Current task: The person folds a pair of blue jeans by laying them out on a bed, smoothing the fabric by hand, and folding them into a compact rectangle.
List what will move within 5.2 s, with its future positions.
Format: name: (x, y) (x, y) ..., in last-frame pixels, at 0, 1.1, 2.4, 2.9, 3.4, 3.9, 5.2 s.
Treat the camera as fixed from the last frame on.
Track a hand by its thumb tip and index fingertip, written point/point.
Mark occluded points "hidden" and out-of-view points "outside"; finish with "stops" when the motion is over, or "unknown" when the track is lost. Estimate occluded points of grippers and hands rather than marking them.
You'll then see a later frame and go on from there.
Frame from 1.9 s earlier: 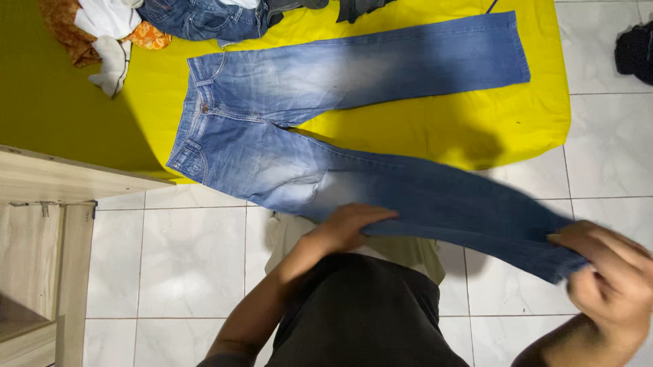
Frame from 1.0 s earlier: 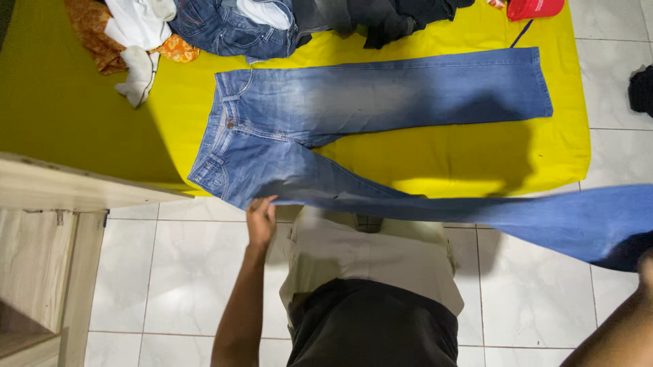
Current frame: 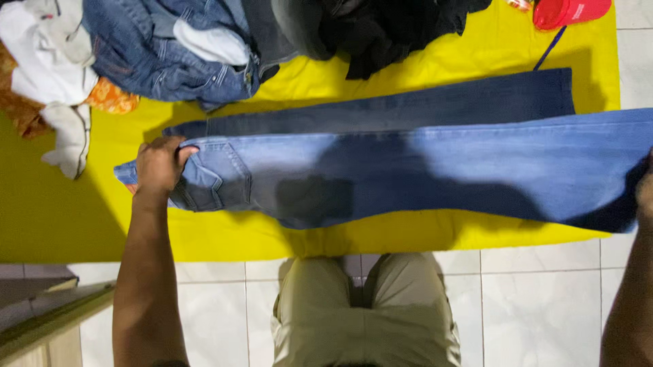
light blue faded jeans: (372, 173) (372, 131) (444, 132) (458, 126) (447, 128) (463, 130) (375, 150)
left hand: (198, 151)/(184, 144) (175, 129)/(156, 141) (541, 54)/(527, 54) (539, 49)/(528, 45) (522, 53)/(508, 52) (538, 76)/(541, 50) (358, 115)/(346, 112)

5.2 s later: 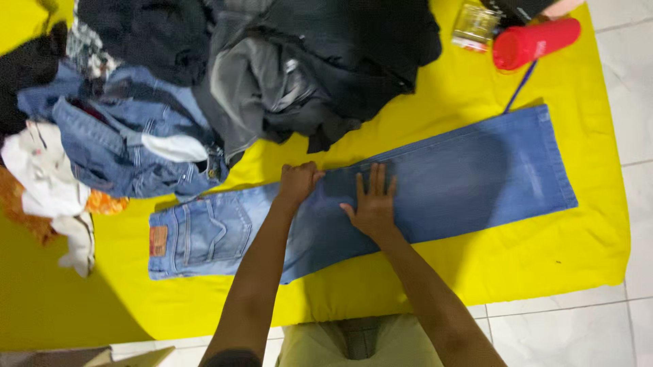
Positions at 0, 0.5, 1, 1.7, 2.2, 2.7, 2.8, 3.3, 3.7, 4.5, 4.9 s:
left hand: (324, 176)/(314, 174) (353, 176)/(345, 171) (363, 166)/(354, 165) (321, 172)/(312, 164) (264, 176)/(252, 170) (195, 238)/(197, 244) (196, 235)/(198, 236) (187, 246)/(174, 254) (187, 243)/(183, 235) (196, 250)/(191, 234) (209, 260)/(209, 245)
right hand: (343, 202)/(363, 172) (377, 207)/(394, 185) (368, 212)/(384, 186) (327, 227)/(325, 203) (316, 253)/(311, 226) (294, 274)/(300, 277) (295, 266)/(296, 273) (300, 269)/(303, 275) (301, 271)/(302, 272) (307, 264)/(309, 274) (308, 264)/(309, 270)

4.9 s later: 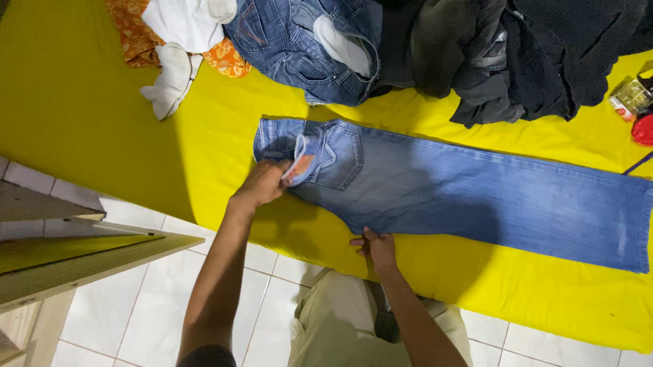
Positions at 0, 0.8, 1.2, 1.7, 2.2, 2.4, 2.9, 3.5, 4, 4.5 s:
light blue faded jeans: (434, 191) (425, 188) (419, 183) (420, 180) (428, 191) (435, 192) (443, 192) (453, 186) (450, 178) (475, 185)
left hand: (289, 180)/(294, 166) (263, 163)/(273, 149) (278, 176)/(282, 154) (264, 157)/(260, 158) (304, 188)/(284, 154) (306, 193)/(282, 153) (372, 255)/(386, 218) (395, 227)/(400, 195) (418, 124)/(416, 123) (481, 177)/(480, 142)
right hand: (366, 228)/(362, 235) (303, 161)/(308, 140) (303, 153)/(306, 134) (283, 162)/(304, 129) (344, 238)/(338, 209) (352, 237)/(345, 212) (436, 239)/(440, 216) (486, 227)/(486, 210) (543, 203)/(569, 186) (515, 200)/(529, 171)

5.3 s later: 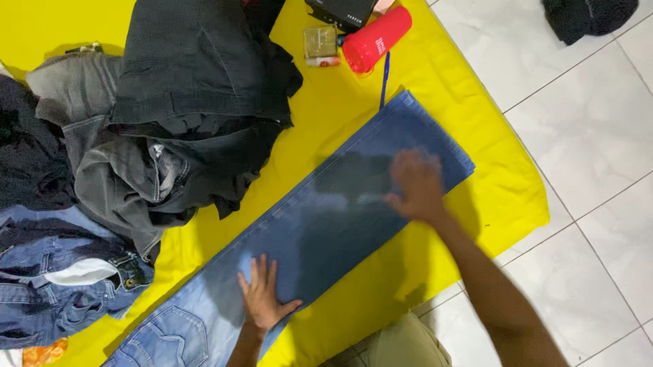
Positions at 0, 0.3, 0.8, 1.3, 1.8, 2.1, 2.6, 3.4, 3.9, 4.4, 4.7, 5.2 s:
light blue faded jeans: (296, 245) (294, 247) (299, 245) (300, 231) (292, 251) (290, 243) (286, 240) (292, 241) (292, 241) (292, 241) (292, 241) (299, 238)
left hand: (302, 302)/(274, 259) (288, 325)/(262, 276) (203, 313)/(159, 309) (216, 336)/(175, 324) (194, 349)/(156, 343) (182, 352)/(141, 343) (163, 333)/(127, 325) (260, 365)/(224, 361) outside unknown
right hand: (383, 201)/(395, 171) (420, 167)/(438, 130) (421, 154)/(440, 119) (306, 254)/(306, 221) (253, 360)/(236, 334) (260, 345)/(243, 326) (206, 348)/(195, 327) outside/(280, 358) (361, 360)/(348, 333) (366, 349)/(356, 328) (413, 239)/(439, 217) (476, 152)/(482, 148)

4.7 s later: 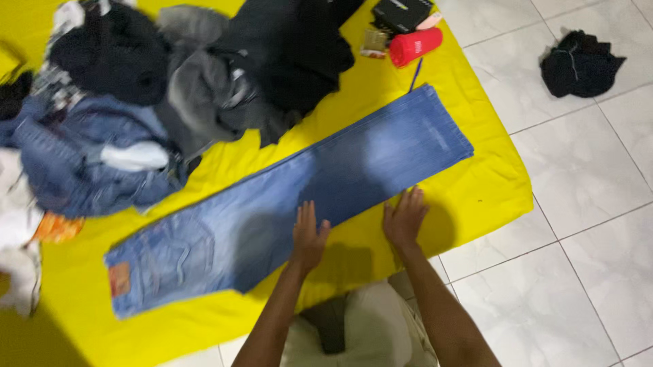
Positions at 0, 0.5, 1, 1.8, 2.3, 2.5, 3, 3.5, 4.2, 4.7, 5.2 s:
light blue faded jeans: (301, 196) (295, 207) (299, 200) (250, 229) (244, 231) (244, 234) (245, 230) (246, 231) (248, 228) (243, 234) (241, 235)
left hand: (322, 222)/(309, 200) (369, 167)/(351, 147) (372, 173)/(356, 149) (295, 175)/(306, 176) (285, 199)/(285, 190) (280, 203)/(277, 196) (283, 209)/(272, 199) (289, 208)/(268, 190) (303, 204)/(269, 185) stops
right hand: (385, 205)/(406, 189) (441, 153)/(446, 153) (432, 144)/(430, 136) (309, 221)/(301, 195) (301, 241)/(295, 217) (308, 251)/(301, 230) (339, 209)/(346, 190) (317, 207)/(326, 187) (300, 177)/(309, 152) (300, 180)/(314, 153) (306, 186)/(319, 158)

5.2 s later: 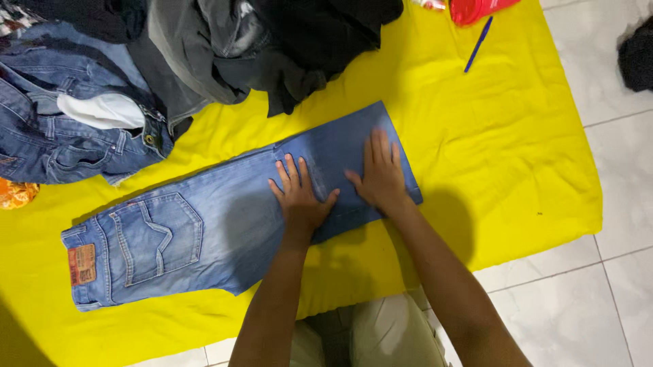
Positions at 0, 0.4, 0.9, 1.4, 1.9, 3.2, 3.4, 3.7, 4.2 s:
right hand: (347, 171)/(371, 136) (347, 154)/(369, 118) (346, 161)/(372, 124) (359, 197)/(382, 160) (345, 152)/(368, 116) (345, 193)/(359, 160) (309, 161)/(312, 130) (333, 198)/(338, 164) (352, 154)/(374, 118)

